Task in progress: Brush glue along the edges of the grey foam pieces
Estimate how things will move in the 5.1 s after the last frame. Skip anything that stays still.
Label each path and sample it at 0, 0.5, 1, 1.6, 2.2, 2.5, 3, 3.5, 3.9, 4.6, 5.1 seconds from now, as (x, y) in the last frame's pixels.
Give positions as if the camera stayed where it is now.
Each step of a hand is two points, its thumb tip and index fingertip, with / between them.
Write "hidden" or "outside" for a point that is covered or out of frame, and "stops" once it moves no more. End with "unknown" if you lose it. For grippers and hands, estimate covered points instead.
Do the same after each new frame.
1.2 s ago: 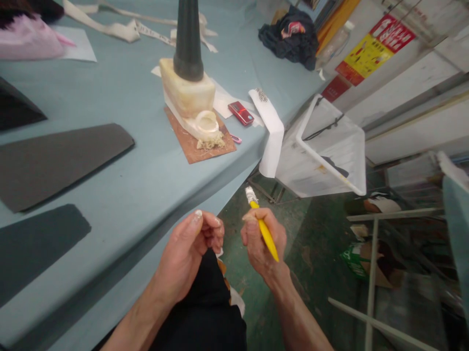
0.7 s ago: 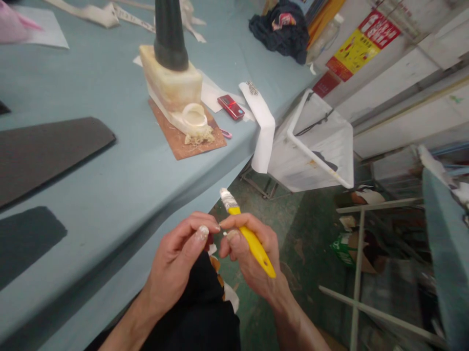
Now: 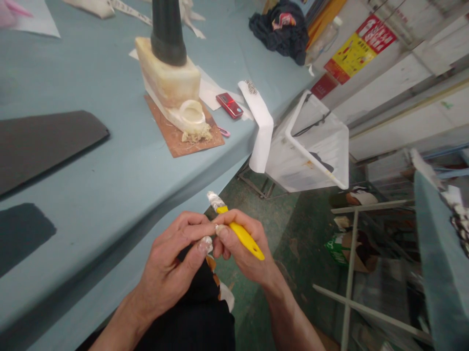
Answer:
yellow-handled glue brush: (235, 225) (235, 227) (231, 224) (224, 224) (239, 225) (243, 224) (247, 242) (239, 232) (237, 222) (254, 221) (242, 240)
left hand: (208, 241)/(228, 232) (208, 239)/(222, 234) (210, 238)/(227, 242) (212, 241)/(228, 249) (208, 244)/(227, 232) (213, 245)/(230, 229) (211, 236)/(219, 227) (210, 236)/(220, 237) (212, 233)/(222, 228) (213, 232)/(213, 234) (218, 233)/(215, 242)
right hand: (212, 230)/(209, 231) (225, 232)/(211, 231) (214, 229)/(215, 238) (207, 228)/(216, 236) (215, 226)/(222, 235) (222, 221)/(225, 231) (222, 242)/(220, 235) (216, 230)/(211, 228) (219, 217)/(220, 226) (231, 225)/(238, 225) (216, 237)/(212, 236)

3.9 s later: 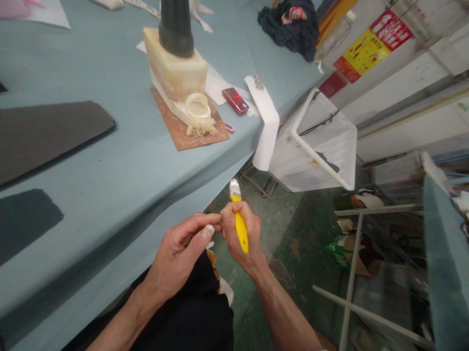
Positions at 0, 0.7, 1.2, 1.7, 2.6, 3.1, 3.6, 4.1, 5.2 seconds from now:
yellow-handled glue brush: (239, 216) (256, 217) (244, 234) (243, 236) (247, 219) (252, 225) (246, 229) (237, 237) (236, 237)
left hand: (214, 225)/(224, 222) (216, 223)/(215, 227) (220, 225)/(217, 234) (222, 227)/(223, 233) (210, 224)/(226, 213) (214, 221)/(220, 223) (225, 230)/(223, 221) (212, 225)/(215, 230) (227, 229)/(203, 253)
right hand: (221, 211)/(222, 219) (233, 220)/(240, 220) (218, 229)/(214, 228) (221, 229)/(215, 230) (232, 215)/(228, 217) (235, 218)/(231, 225) (232, 224)/(219, 229) (214, 233)/(206, 229) (211, 241)/(204, 229)

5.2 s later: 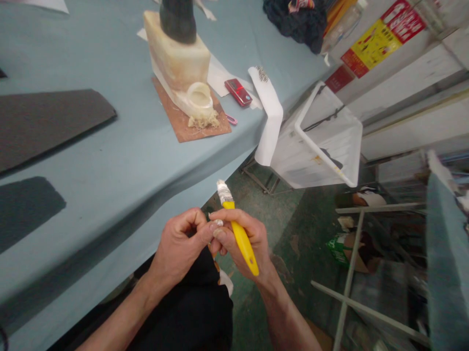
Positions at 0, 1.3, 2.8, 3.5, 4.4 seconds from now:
yellow-handled glue brush: (237, 227) (244, 242) (251, 228) (250, 231) (257, 235)
left hand: (227, 219)/(203, 242) (227, 234)/(208, 227) (228, 232)/(213, 218) (227, 232)/(215, 214) (236, 242)/(218, 215)
right hand: (211, 231)/(205, 219) (216, 249)/(215, 237) (231, 228)/(223, 222) (223, 239)/(226, 233) (239, 240)/(242, 251)

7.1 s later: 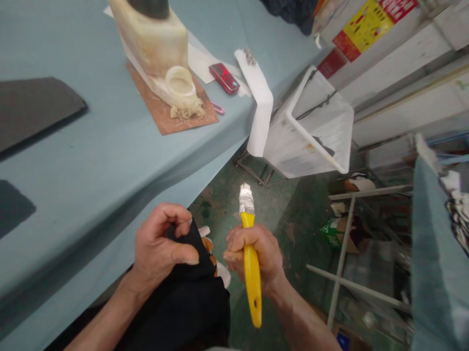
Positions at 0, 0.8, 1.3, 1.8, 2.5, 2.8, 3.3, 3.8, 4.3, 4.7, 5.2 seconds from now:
yellow-handled glue brush: hidden (242, 237) (253, 230) (236, 223) (244, 219) (240, 221) (241, 219) (228, 209) (238, 205) (230, 209) (247, 208)
left hand: (195, 259)/(184, 222) (218, 220)/(214, 253) (208, 211)/(205, 232) (206, 211)/(211, 221) (203, 208)/(198, 219) (202, 216)/(190, 214) (191, 202)/(189, 214) (188, 203)/(206, 212) (205, 219)/(224, 223) (214, 225)/(221, 234) (215, 226)/(226, 218)

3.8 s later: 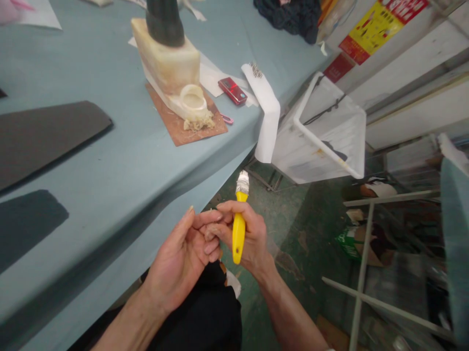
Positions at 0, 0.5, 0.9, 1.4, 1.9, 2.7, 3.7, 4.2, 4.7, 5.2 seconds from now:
yellow-handled glue brush: (240, 216) (249, 213) (241, 217) (258, 215) (244, 217) (256, 235) (268, 231) (266, 218) (245, 222) (231, 220)
left hand: (202, 210)/(218, 219) (219, 227)/(235, 231) (226, 233)/(232, 241) (227, 233)/(238, 226) (232, 240)/(243, 240) (230, 234)/(221, 216) (233, 228)/(220, 220) (215, 212)/(213, 222) (199, 199)/(189, 232) (207, 204)/(198, 239)
right hand: (209, 222)/(216, 212) (230, 208)/(229, 220) (214, 219)/(221, 226) (230, 214)/(238, 221) (226, 207)/(228, 224) (225, 245)/(229, 240) (248, 223)/(246, 224) (245, 215)/(246, 213) (216, 228)/(227, 225) (199, 235)/(222, 225)

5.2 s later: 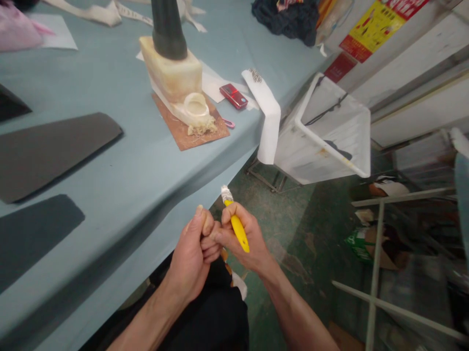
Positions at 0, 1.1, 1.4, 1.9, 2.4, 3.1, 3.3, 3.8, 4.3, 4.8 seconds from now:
yellow-handled glue brush: (235, 219) (249, 211) (235, 207) (243, 201) (253, 224) (264, 218) (269, 213) (268, 216) (247, 214) (252, 214)
left hand: (212, 204)/(204, 238) (219, 213)/(210, 228) (221, 211)/(207, 232) (235, 204)/(218, 232) (226, 200)/(229, 223) (220, 205)/(232, 223) (237, 213)/(235, 216) (223, 202)/(226, 228) (223, 203)/(245, 208) (245, 204)/(259, 208)
right hand: (205, 234)/(226, 225) (222, 221)/(236, 218) (207, 230)/(222, 214) (216, 210)/(231, 203) (229, 223)/(231, 222) (244, 214)/(246, 220) (249, 209)/(250, 203) (248, 208)/(248, 217) (235, 211)/(235, 206) (246, 205)/(243, 205)

